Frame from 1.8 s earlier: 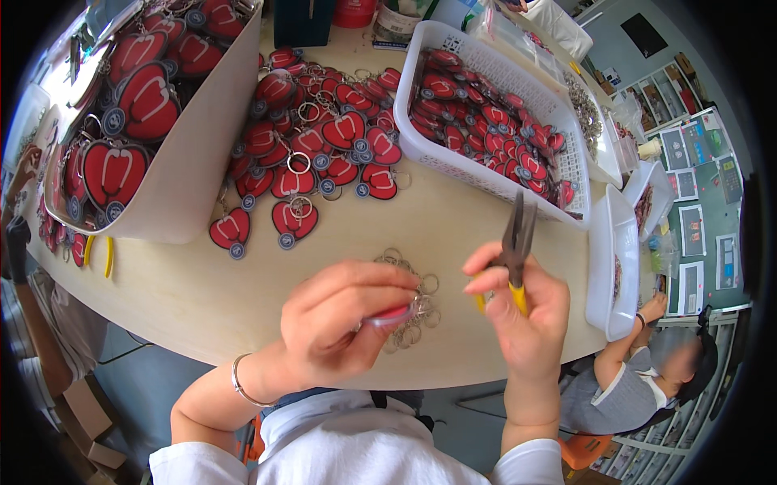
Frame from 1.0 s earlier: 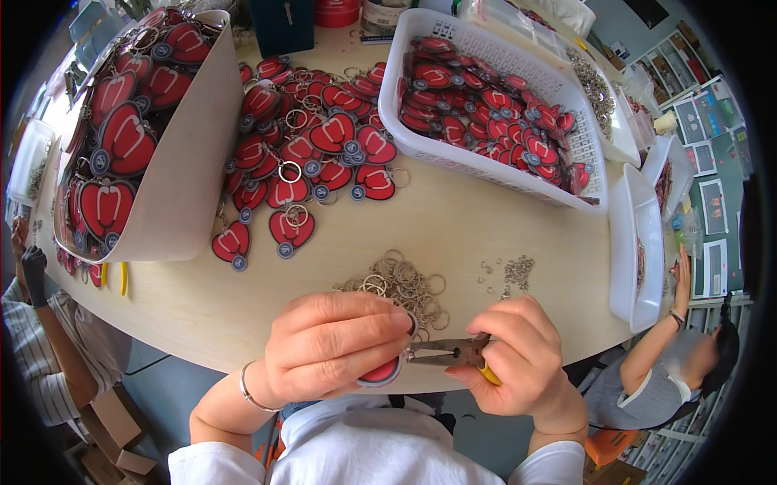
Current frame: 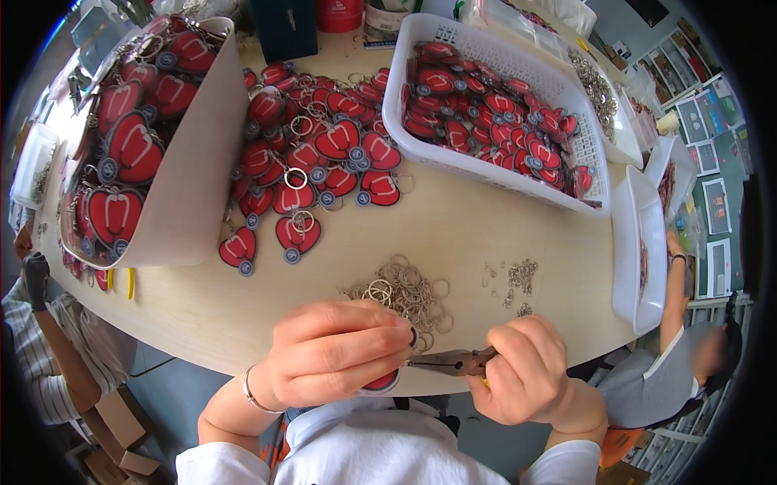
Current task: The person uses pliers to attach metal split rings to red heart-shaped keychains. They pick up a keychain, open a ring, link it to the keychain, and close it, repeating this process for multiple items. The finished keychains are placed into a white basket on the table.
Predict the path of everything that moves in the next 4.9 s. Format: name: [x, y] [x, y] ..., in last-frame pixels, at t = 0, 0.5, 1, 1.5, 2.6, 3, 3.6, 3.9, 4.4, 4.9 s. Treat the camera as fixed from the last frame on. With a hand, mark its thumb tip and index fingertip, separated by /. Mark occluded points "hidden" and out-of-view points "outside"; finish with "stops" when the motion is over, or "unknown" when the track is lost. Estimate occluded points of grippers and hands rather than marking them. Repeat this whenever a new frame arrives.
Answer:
yellow-handled pliers: [471, 363] [521, 282] [566, 281] [519, 268] [484, 290] [498, 272] [490, 279] [482, 279] [480, 284] [502, 303]
red heart keychain: hidden hidden hidden hidden [425, 288] [442, 299] [438, 307] [434, 312] [439, 329] [441, 329]
left hand: [391, 356]/[397, 348] [281, 156]/[279, 126] [540, 164]/[529, 129] [546, 143]/[525, 123] [455, 314]/[456, 304] [451, 317]/[447, 290] [457, 328]/[445, 307] [454, 328]/[439, 314] [440, 330]/[445, 322] [420, 323]/[447, 305]
right hand: [470, 363]/[505, 367] [502, 301]/[519, 302] [549, 277]/[553, 279] [508, 283]/[516, 280] [468, 313]/[488, 308] [472, 307]/[482, 299] [468, 312]/[480, 304] [467, 315]/[478, 307] [466, 320]/[479, 312] [458, 317]/[475, 312]

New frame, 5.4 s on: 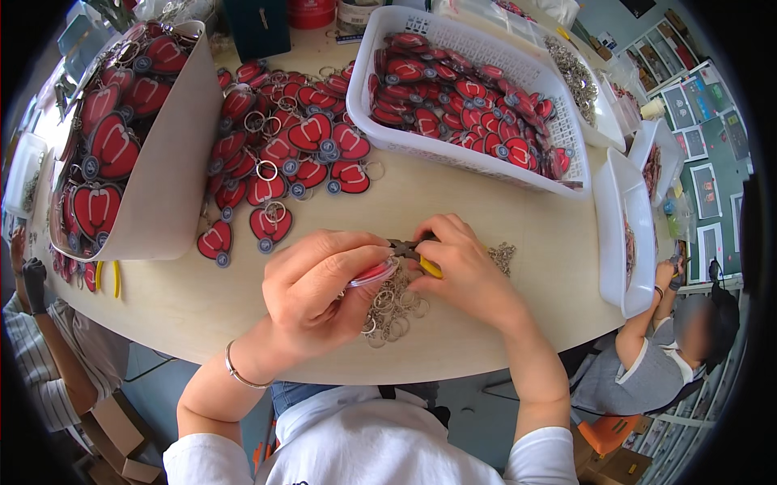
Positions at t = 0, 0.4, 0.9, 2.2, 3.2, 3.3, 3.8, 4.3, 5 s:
yellow-handled pliers: [412, 251] [420, 251] [431, 259] [468, 216] [502, 284] [503, 325] [477, 325] [469, 335] [464, 343]
red heart keychain: [373, 274] [375, 274] [389, 275] [394, 296] [377, 309] [374, 326] [380, 342] [375, 341] [372, 355]
metal split ring with chain: hidden hidden hidden [447, 267] [449, 309] [440, 328] hidden hidden hidden
left hand: [368, 270]/[377, 252] [374, 272]/[381, 255] [383, 278]/[393, 262] [410, 304]/[411, 289] [390, 299]/[392, 286] [381, 306]/[389, 294] [385, 318]/[398, 310] [385, 320]/[391, 307] [385, 332]/[398, 323]
right hand: [419, 282]/[426, 262] [430, 287]/[437, 265] [433, 278]/[441, 264] [471, 257]/[451, 283] [459, 330]/[451, 306] [455, 351]/[467, 321] [465, 345]/[505, 337] [454, 343]/[493, 343] [447, 357]/[488, 352]

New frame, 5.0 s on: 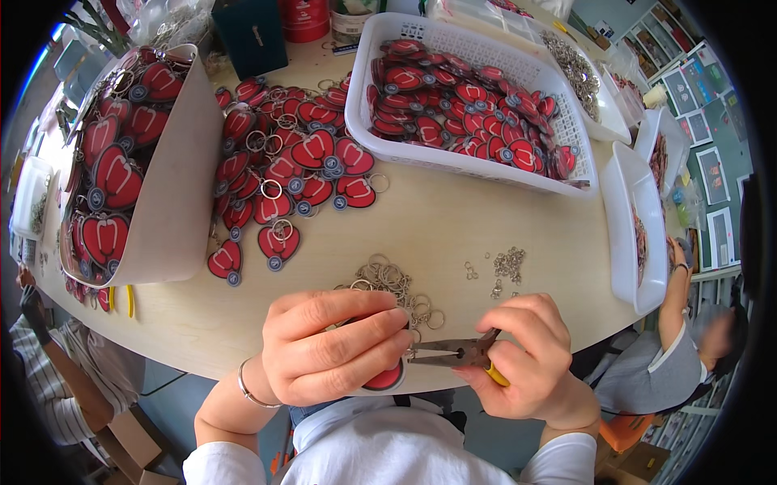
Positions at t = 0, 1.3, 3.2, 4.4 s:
yellow-handled pliers: [475, 353] [461, 347] [466, 350] [554, 270]
red heart keychain: [382, 370] [358, 365] [363, 362] hidden
left hand: [395, 347]/[407, 338] [389, 347]/[386, 334] [384, 394]/[397, 341] [448, 131]/[435, 102]
right hand: [458, 367]/[499, 361] [437, 359]/[476, 355] [467, 351]/[495, 345] [535, 268]/[543, 277]

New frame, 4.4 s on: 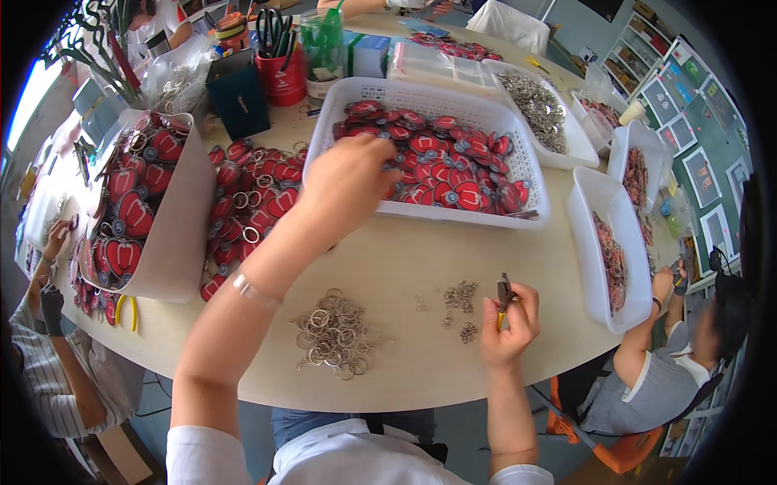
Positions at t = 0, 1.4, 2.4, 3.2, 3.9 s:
yellow-handled pliers: [504, 298] [425, 285] [384, 303] [356, 277] [387, 276]
red heart keychain: hidden [353, 303] [345, 340] [287, 306] [337, 329]
left hand: [388, 182]/[377, 158] [353, 308]/[352, 297] [346, 337]/[347, 326] [309, 304]/[300, 291] [350, 331]/[347, 318]
right hand: [483, 298]/[493, 306] [406, 315]/[415, 311] [369, 333]/[383, 323] [356, 301]/[363, 291] [373, 322]/[375, 314]

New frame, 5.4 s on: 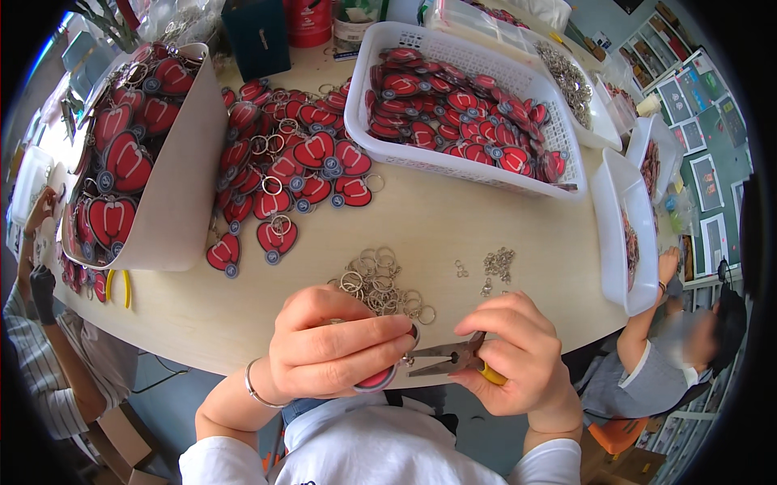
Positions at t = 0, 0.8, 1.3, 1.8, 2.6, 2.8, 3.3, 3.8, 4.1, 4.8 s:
yellow-handled pliers: [467, 356] [462, 371] [459, 374] [446, 341] [512, 256] [520, 253] [470, 256] [484, 254] [456, 242] [468, 268]
red heart keychain: [378, 367] [375, 373] [373, 373] [374, 340] hidden hidden hidden [281, 161] stops
red heart keychain: hidden hidden hidden hidden hidden hidden [397, 169] [407, 269] [408, 288] [402, 313]
left hand: [390, 344]/[406, 342] [385, 356]/[400, 349] [384, 355]/[397, 348] [376, 323]/[399, 309] [406, 110]/[402, 95] [398, 102]/[402, 100] [377, 144]/[383, 128] [412, 277]/[416, 268] [423, 301]/[416, 292] [407, 311]/[414, 300]
right hand: [448, 376]/[487, 362] [449, 376]/[485, 377] [461, 375]/[488, 380] [432, 361]/[469, 361] [493, 264]/[503, 273] [501, 259]/[508, 267] [463, 274]/[472, 269] [459, 285]/[461, 282] [436, 279]/[437, 278] [437, 304]/[445, 293]

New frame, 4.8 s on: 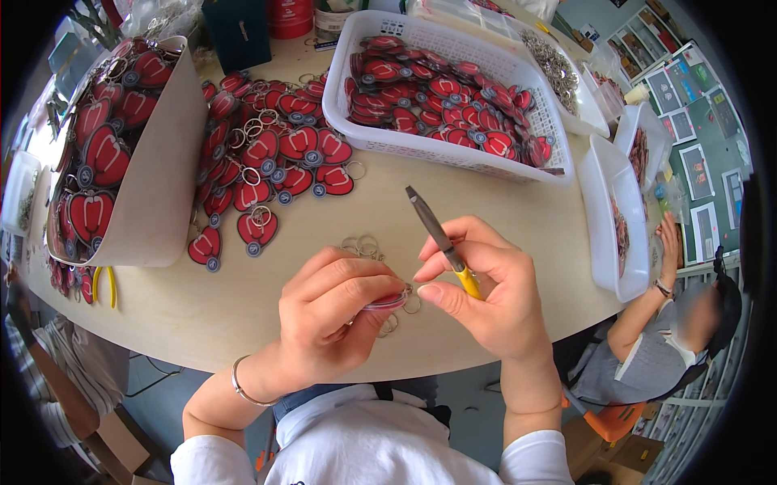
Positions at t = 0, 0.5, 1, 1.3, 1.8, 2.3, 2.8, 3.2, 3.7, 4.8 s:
yellow-handled pliers: [450, 252] [439, 254] [394, 229] [367, 228] [456, 195] [462, 195] [471, 198] [478, 197] [474, 313] [446, 350]
red heart keychain: [384, 301] [387, 304] [309, 263] [317, 259] [367, 280] [373, 292] [375, 294] [377, 295] [368, 327] [362, 348]
metal split ring with chain: hidden hidden hidden hidden [422, 243] [421, 270] [433, 267] [439, 264] [398, 305] hidden
left hand: [389, 300]/[396, 287] [380, 306]/[398, 279] [339, 259]/[328, 245] [345, 258]/[332, 240] [382, 282]/[380, 266] [394, 295]/[391, 278] [394, 295]/[389, 279] [396, 298]/[390, 281] [366, 304]/[380, 296] [377, 333]/[385, 315]
right hand: [420, 290]/[427, 279] [416, 286]/[435, 280] [392, 256]/[399, 250] [373, 251]/[381, 241] [428, 238]/[434, 234] [425, 264]/[433, 252] [429, 266]/[445, 256] [435, 262]/[450, 252] [437, 349]/[476, 332] [423, 360]/[462, 360]

